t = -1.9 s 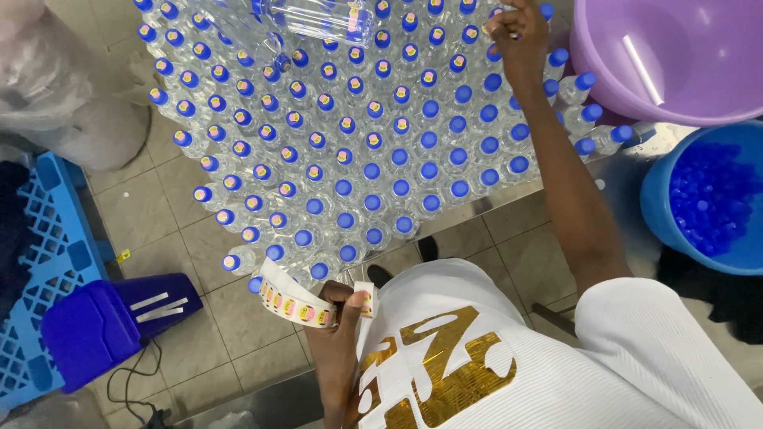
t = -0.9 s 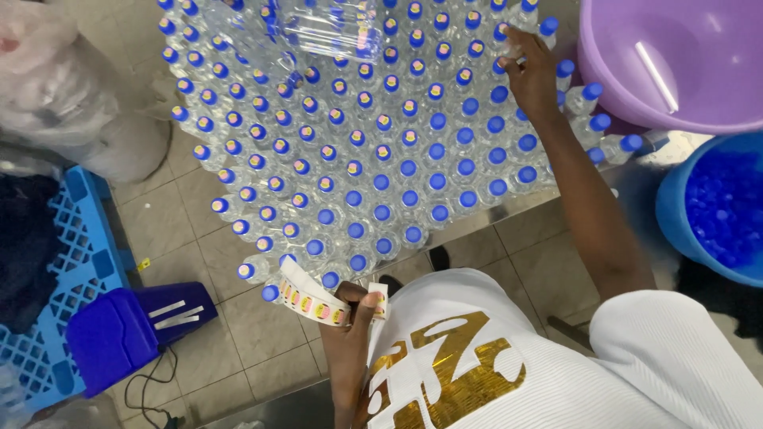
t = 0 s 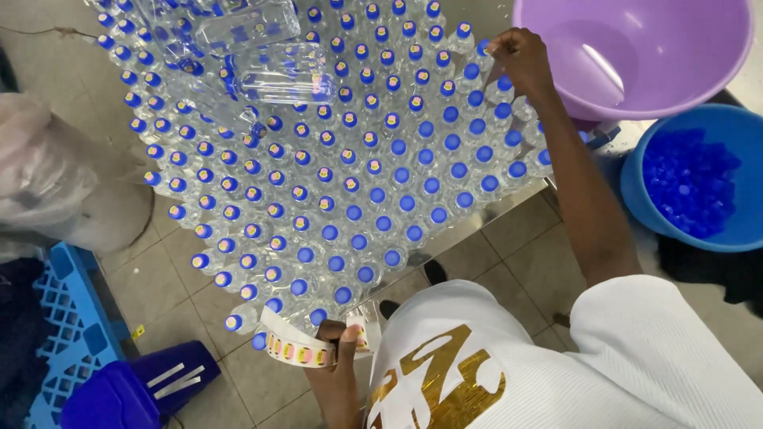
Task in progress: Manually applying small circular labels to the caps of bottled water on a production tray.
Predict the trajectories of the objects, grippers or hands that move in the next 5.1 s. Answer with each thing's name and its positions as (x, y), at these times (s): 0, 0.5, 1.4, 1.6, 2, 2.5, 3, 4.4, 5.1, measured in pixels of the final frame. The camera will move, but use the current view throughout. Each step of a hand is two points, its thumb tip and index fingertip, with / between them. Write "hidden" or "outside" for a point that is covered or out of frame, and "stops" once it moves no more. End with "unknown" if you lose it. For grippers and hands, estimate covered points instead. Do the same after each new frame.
white strip of round stickers: (303, 354) (310, 348) (322, 332) (315, 334) (290, 324) (288, 320) (294, 315) (305, 313) (306, 318)
left hand: (354, 327)/(354, 341) (360, 322)/(362, 336) (371, 306)/(368, 327) (361, 306)/(356, 324) (333, 289)/(329, 305) (344, 293)/(338, 280) (350, 287)/(351, 292) (367, 288)/(360, 298) (365, 288)/(359, 292)
right hand: (488, 44)/(491, 46) (473, 60)/(475, 64) (471, 63)/(473, 59) (482, 57)/(477, 59) (378, 235)/(370, 236) (345, 292)/(337, 275) (340, 280)/(335, 272) (362, 284)/(341, 236) (364, 273)/(352, 226)

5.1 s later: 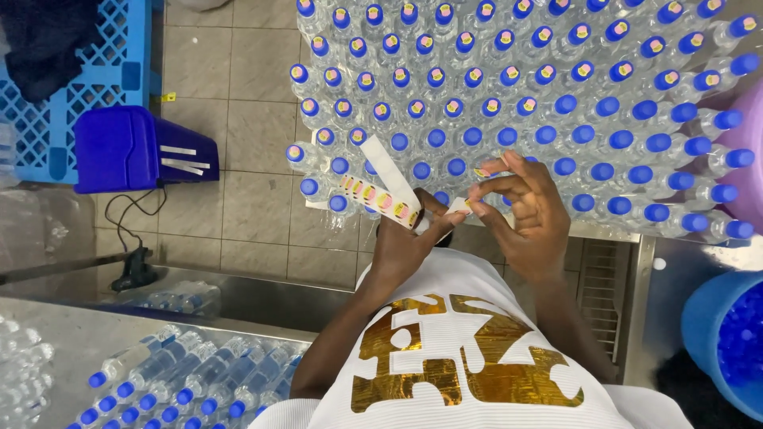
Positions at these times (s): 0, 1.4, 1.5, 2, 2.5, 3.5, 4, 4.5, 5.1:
white strip of round stickers: (389, 204) (373, 203) (362, 213) (342, 232) (352, 223) (347, 225) (349, 224) (363, 220) (366, 220)
left hand: (463, 217)/(449, 216) (444, 222)/(426, 223) (426, 222)/(410, 234) (397, 232)/(384, 250) (402, 220)/(393, 234) (392, 220)/(387, 233) (395, 217)/(387, 234) (411, 220)/(400, 231) (415, 217)/(408, 234)
right hand: (473, 203)/(508, 152) (525, 180)/(580, 124) (610, 136)/(672, 97) (760, 52)/outside (750, 53)/outside (754, 63)/outside (758, 101)/outside (743, 110)/outside (733, 110)/outside

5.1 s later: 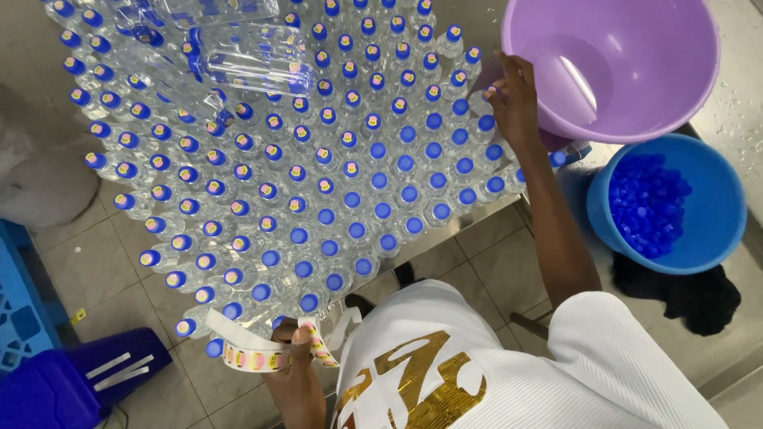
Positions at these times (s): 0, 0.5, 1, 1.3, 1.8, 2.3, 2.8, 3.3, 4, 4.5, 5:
white strip of round stickers: (262, 360) (263, 356) (259, 364) (256, 367) (260, 364) (257, 366) (254, 368) (254, 374) (259, 369) (256, 369) (224, 364)
left hand: (306, 325)/(310, 342) (306, 324)/(304, 337) (302, 331)/(306, 345) (300, 333)/(301, 349) (302, 329)/(307, 344) (306, 330)/(310, 346) (299, 334)/(303, 350) (299, 339)/(301, 356) (304, 335)/(305, 349) (304, 334)/(306, 351) (285, 319)/(279, 344)
right hand: (487, 86)/(496, 52) (491, 77)/(514, 41) (462, 93)/(472, 68) (461, 95)/(467, 73) (460, 97)/(463, 77) (457, 97)/(461, 78) (455, 99)/(458, 94) (432, 110)/(434, 113) (435, 112)/(436, 110) (432, 110)/(435, 111) (377, 184)/(379, 177)

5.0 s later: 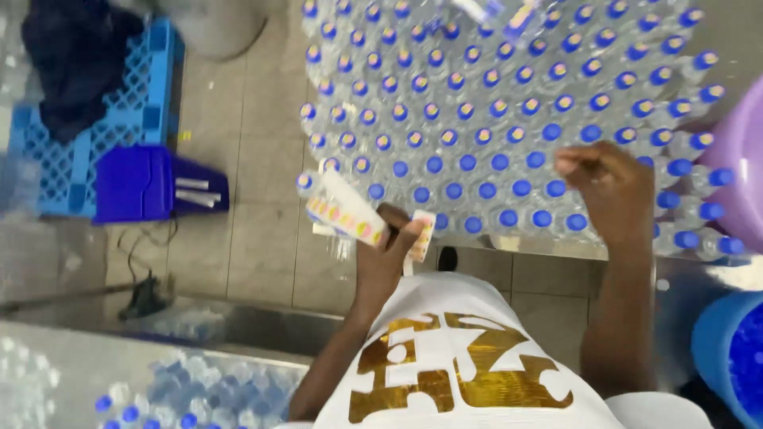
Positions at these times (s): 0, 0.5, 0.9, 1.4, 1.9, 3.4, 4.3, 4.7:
white strip of round stickers: (355, 225) (372, 241) (379, 244) (376, 249) (372, 241) (381, 234) (373, 241) (379, 236)
left hand: (421, 222)/(402, 239) (430, 243)/(426, 237) (444, 249)/(440, 247) (437, 245)/(433, 244) (434, 245)/(434, 240) (448, 242)/(437, 238) (450, 254)/(434, 222) (447, 250)/(441, 248)
right hand: (558, 161)/(561, 157) (443, 245)/(441, 226) (449, 238)/(447, 224) (448, 244)/(448, 233) (449, 239)/(448, 228) (456, 231)/(464, 205) (457, 243)/(475, 196) (460, 233)/(476, 194)

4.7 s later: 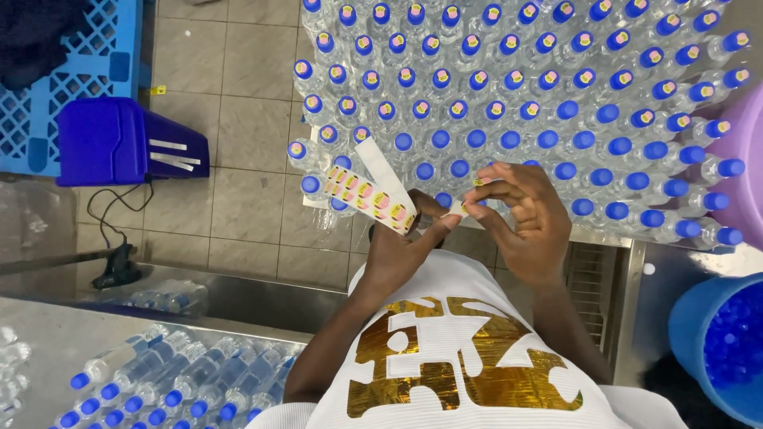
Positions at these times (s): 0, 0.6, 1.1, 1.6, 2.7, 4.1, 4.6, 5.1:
white strip of round stickers: (383, 203) (389, 206) (388, 208) (393, 203) (355, 247) (352, 235) (356, 235) (359, 234)
left hand: (457, 222)/(450, 220) (462, 225)/(447, 228) (460, 222)/(456, 206) (463, 219)/(446, 225) (424, 267)/(407, 267) (420, 251)/(396, 259) (423, 249)/(402, 257) (426, 247)/(402, 256)
right hand: (473, 204)/(496, 162) (468, 221)/(487, 191) (471, 219)/(485, 184) (476, 218)/(492, 179) (585, 93)/(614, 69) (634, 95)/(659, 71) (623, 97)/(645, 76) (624, 94)/(658, 61)

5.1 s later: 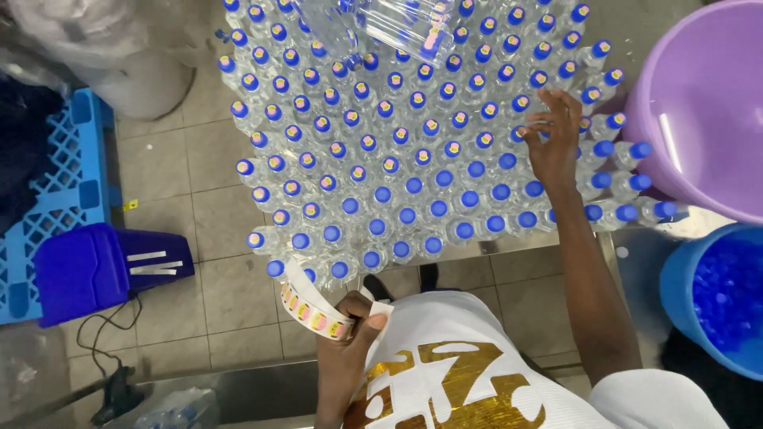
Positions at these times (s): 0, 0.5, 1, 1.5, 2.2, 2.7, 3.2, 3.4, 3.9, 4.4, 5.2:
white strip of round stickers: (320, 321) (318, 327) (326, 326) (314, 345) (303, 347) (298, 346) (296, 348) (301, 345) (304, 349) (305, 344) (306, 340)
left hand: (384, 314)/(366, 328) (381, 323)/(368, 336) (393, 324)/(378, 335) (384, 340)/(364, 355) (370, 338)/(355, 353) (359, 334)/(347, 351) (360, 335)/(346, 350) (366, 336)/(351, 352) (368, 338)/(353, 352) (370, 335)/(356, 347) (368, 330)/(354, 345)
right hand: (521, 126)/(538, 93) (551, 115)/(565, 91) (496, 163)/(500, 147) (378, 202)/(375, 183) (369, 204)/(338, 197) (350, 203)/(334, 187) (366, 186)/(364, 173) (397, 183)/(399, 188) (379, 193)/(384, 194) stops

